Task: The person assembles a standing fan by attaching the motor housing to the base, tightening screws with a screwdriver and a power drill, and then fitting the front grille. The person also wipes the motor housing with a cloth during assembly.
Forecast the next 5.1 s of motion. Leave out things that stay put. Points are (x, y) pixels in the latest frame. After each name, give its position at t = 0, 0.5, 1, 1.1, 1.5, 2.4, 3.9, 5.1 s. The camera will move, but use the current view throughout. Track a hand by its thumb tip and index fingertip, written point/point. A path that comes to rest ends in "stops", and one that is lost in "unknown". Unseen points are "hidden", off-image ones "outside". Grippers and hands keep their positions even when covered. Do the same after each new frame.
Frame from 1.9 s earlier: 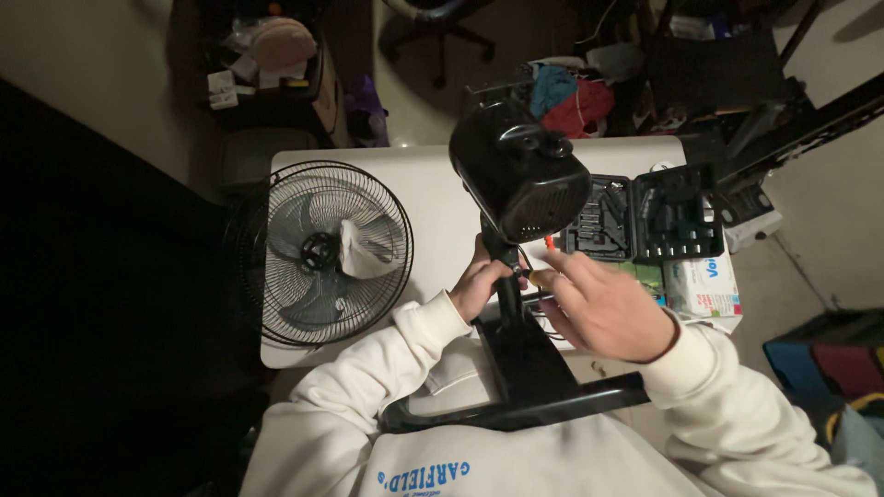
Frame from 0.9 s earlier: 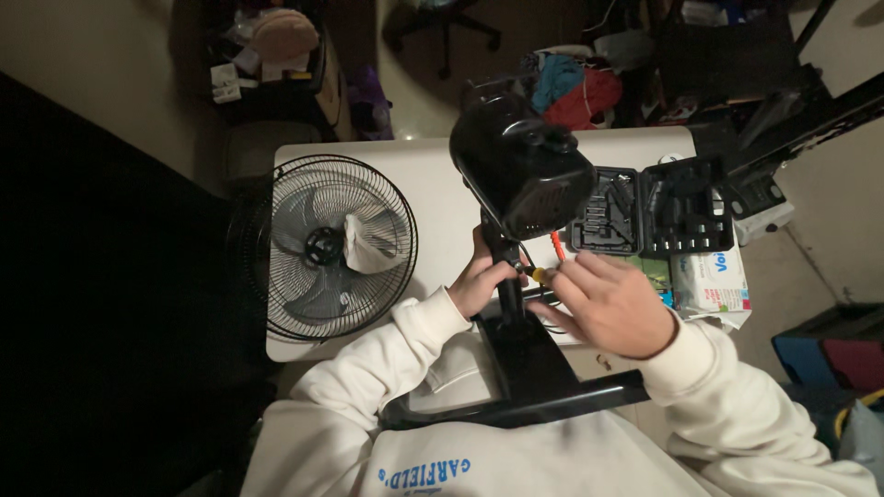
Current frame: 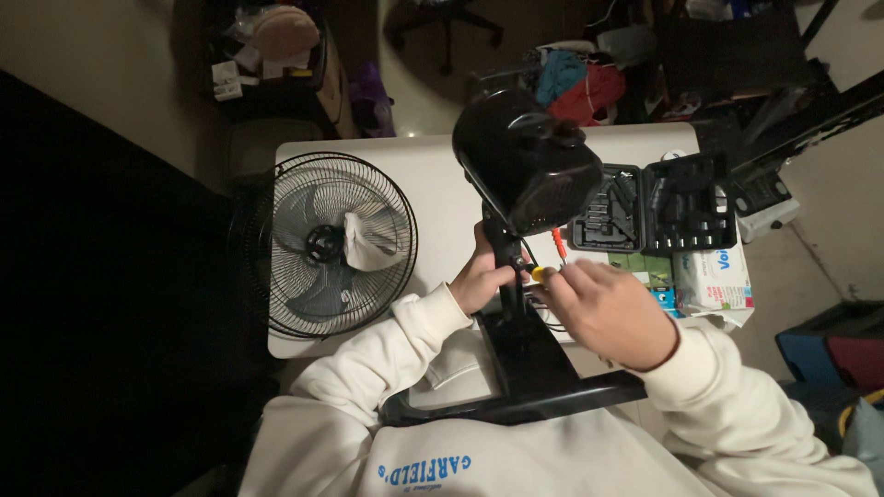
black fan motor and stand: (514, 255) (511, 258) (509, 258) (508, 258) (503, 258) (501, 257) (522, 230) (495, 229)
yellow screwdriver: (540, 273) (540, 272) (546, 266) (543, 273) (543, 276) (546, 270) hidden (583, 303)
left hand: (512, 272)/(523, 258) (510, 276)/(523, 263) (506, 276)/(517, 259) (504, 276)/(514, 255) (500, 278)/(511, 253) (499, 274)/(513, 255) (513, 241)/(503, 182) (504, 216)/(487, 184)
right hand: (549, 303)/(555, 283) (553, 303)/(542, 282) (546, 290)/(550, 275) (549, 296)/(557, 282) (534, 301)/(558, 291) (546, 293)/(566, 282) (580, 234)/(573, 180) (579, 310)/(586, 307)

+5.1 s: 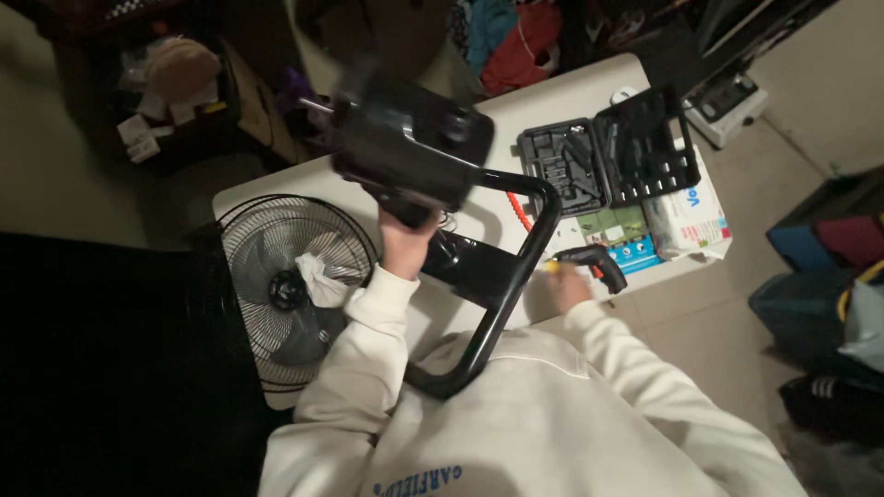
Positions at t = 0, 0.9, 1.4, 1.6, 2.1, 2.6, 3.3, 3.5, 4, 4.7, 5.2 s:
black fan motor and stand: (435, 228) (426, 271) (421, 253) (431, 252) (430, 260) (431, 257) (431, 242) (429, 243) (425, 245) (424, 244) (430, 239)
yellow screwdriver: (551, 266) (503, 269) stops
black and orange power drill: (595, 262) (628, 236) (514, 394) outside outside outside (409, 458) (419, 409) (431, 340) (449, 301) (459, 289)
left hand: (440, 211)/(413, 184) (419, 255)/(414, 239) (432, 258)/(428, 227) (437, 260)/(427, 218) (438, 261)/(435, 228) (441, 262)/(438, 238) (443, 249)/(419, 208) (440, 248)/(419, 210) (436, 256)/(408, 210) (436, 255)/(400, 208) (443, 251)/(411, 208)
right hand: (554, 269)/(560, 263) (599, 247)/(620, 229) (570, 289)/(581, 245) (529, 295)/(540, 254) (524, 292)/(530, 250) (531, 299)/(531, 253) (518, 290)/(540, 259) (513, 293)/(537, 259) (507, 275)/(524, 249) (515, 276)/(521, 255) (517, 279)/(522, 231)

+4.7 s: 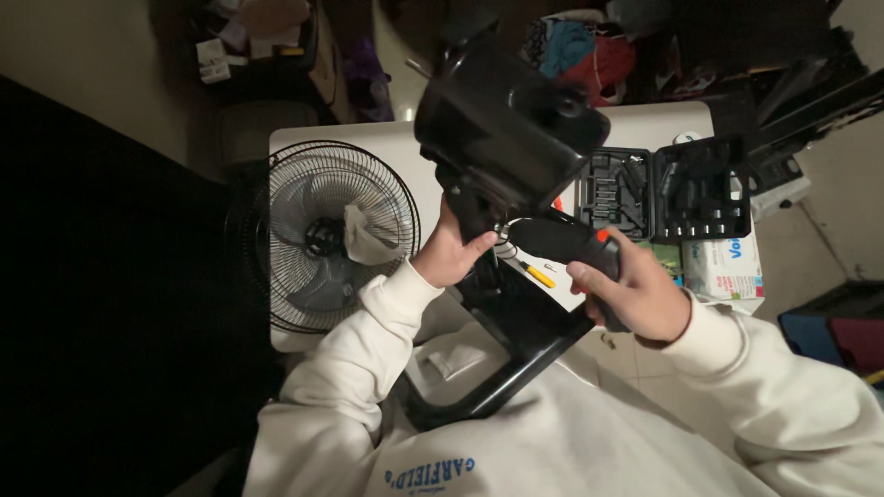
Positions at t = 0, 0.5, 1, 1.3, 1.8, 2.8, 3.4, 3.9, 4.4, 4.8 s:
black fan motor and stand: (486, 221) (492, 219) (492, 218) (489, 219) (488, 219) (486, 220) (474, 223) (474, 227) (468, 200) (450, 202)
black and orange power drill: (569, 246) (574, 246) (577, 240) (571, 240) (576, 241) (567, 238) (715, 220) (615, 299) stops
left hand: (494, 235)/(475, 181) (501, 234)/(483, 184) (500, 233)/(482, 184) (498, 234)/(481, 186) (497, 237)/(482, 187) (494, 238)/(478, 190) (493, 235)/(485, 213) (489, 226)/(474, 196) (475, 202)/(459, 168) (419, 171)/(438, 174)
right hand: (576, 270)/(582, 254) (577, 273)/(591, 231) (583, 259)/(591, 238) (576, 263)/(586, 238) (574, 273)/(585, 235) (576, 274)/(576, 241) (694, 248)/(712, 238) (605, 297)/(607, 297) (578, 290)/(566, 270) (545, 297)/(531, 293)

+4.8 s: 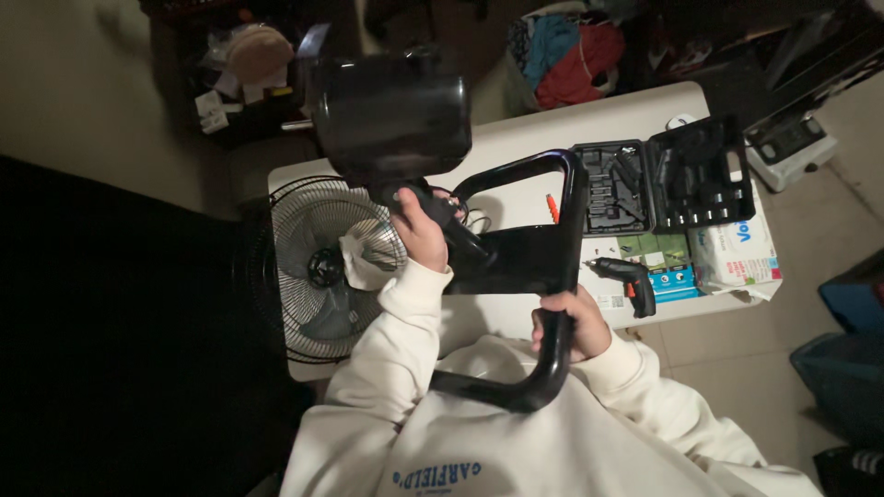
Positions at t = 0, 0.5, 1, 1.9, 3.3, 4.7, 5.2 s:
black fan motor and stand: (442, 214) (460, 220) (477, 224) (530, 191) (504, 211) (526, 203) (526, 203)
black wire fan grille with open hub: (326, 266) (326, 266) (326, 266) (326, 266) (326, 266) (326, 266) (351, 267)
left hand: (408, 189)/(428, 188) (424, 212)/(422, 191) (455, 216)/(460, 194) (499, 222)/(488, 183) (475, 256)/(464, 232) (391, 276)/(384, 266) (378, 285)/(364, 269)
right hand: (547, 294)/(535, 291) (565, 275)/(547, 287) (551, 267)/(549, 274) (578, 282)/(589, 275) (616, 278)/(641, 265) (457, 276)/(456, 268) (415, 283)/(407, 275)

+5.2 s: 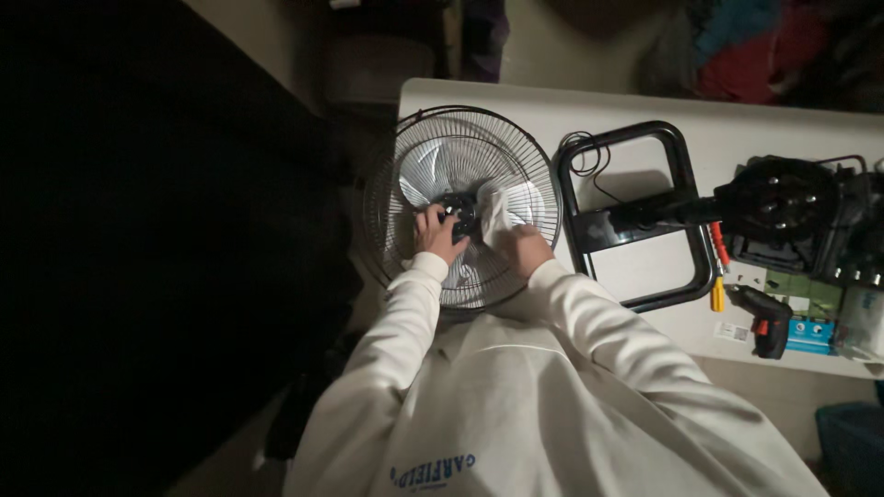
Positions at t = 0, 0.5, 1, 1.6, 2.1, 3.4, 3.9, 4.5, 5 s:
white cloth: (503, 214) (604, 229) (564, 272) (544, 275) (589, 288) (694, 349) (688, 343) (665, 348) (683, 352)
black wire fan grille with open hub: (454, 215) (451, 217) (458, 210) (450, 207) (536, 185) (724, 216) (717, 218) (725, 226) (727, 224)
left hand: (466, 240)/(457, 219) (470, 243)/(458, 225) (474, 236)/(458, 225) (468, 229)/(453, 213) (395, 190)/(399, 170) (572, 138)/(587, 145) (589, 130)/(597, 142) (641, 90)/(639, 100) (628, 108)/(604, 69)
right hand: (505, 251)/(499, 239) (623, 243)/(626, 242) (580, 254)/(572, 256) (551, 256)/(541, 239) (630, 263)/(623, 242) (720, 356)/(759, 330) (704, 357)/(748, 334) (664, 357)/(680, 329) (696, 360)/(722, 337)

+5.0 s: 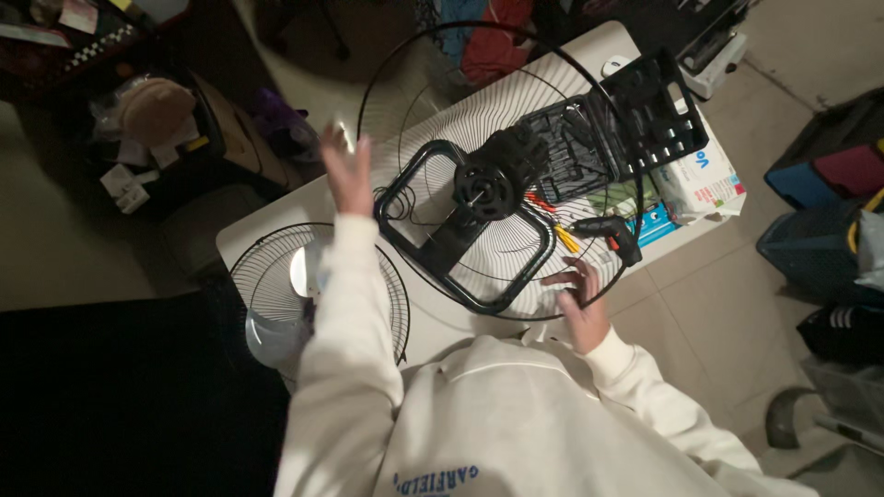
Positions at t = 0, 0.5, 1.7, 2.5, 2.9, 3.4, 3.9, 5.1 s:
white cloth: (550, 293) (513, 226) hidden (537, 209) (536, 220) (548, 200) (571, 220) (547, 196)
black wire fan grille with open hub: (489, 185) (472, 184) (396, 185) (414, 183) (418, 180) stops
left hand: (369, 144)/(334, 126) (475, 239)/(433, 196) (411, 224)/(380, 198) (419, 204)/(412, 197) (422, 205)/(415, 196) (431, 204)/(413, 188) stops
right hand: (563, 292)/(571, 259) (550, 176)/(536, 163) (501, 118)/(503, 81) (554, 192)/(564, 155) (552, 195)/(569, 164) (546, 196)/(565, 161) (590, 226)/(597, 202) (547, 193)/(558, 162)

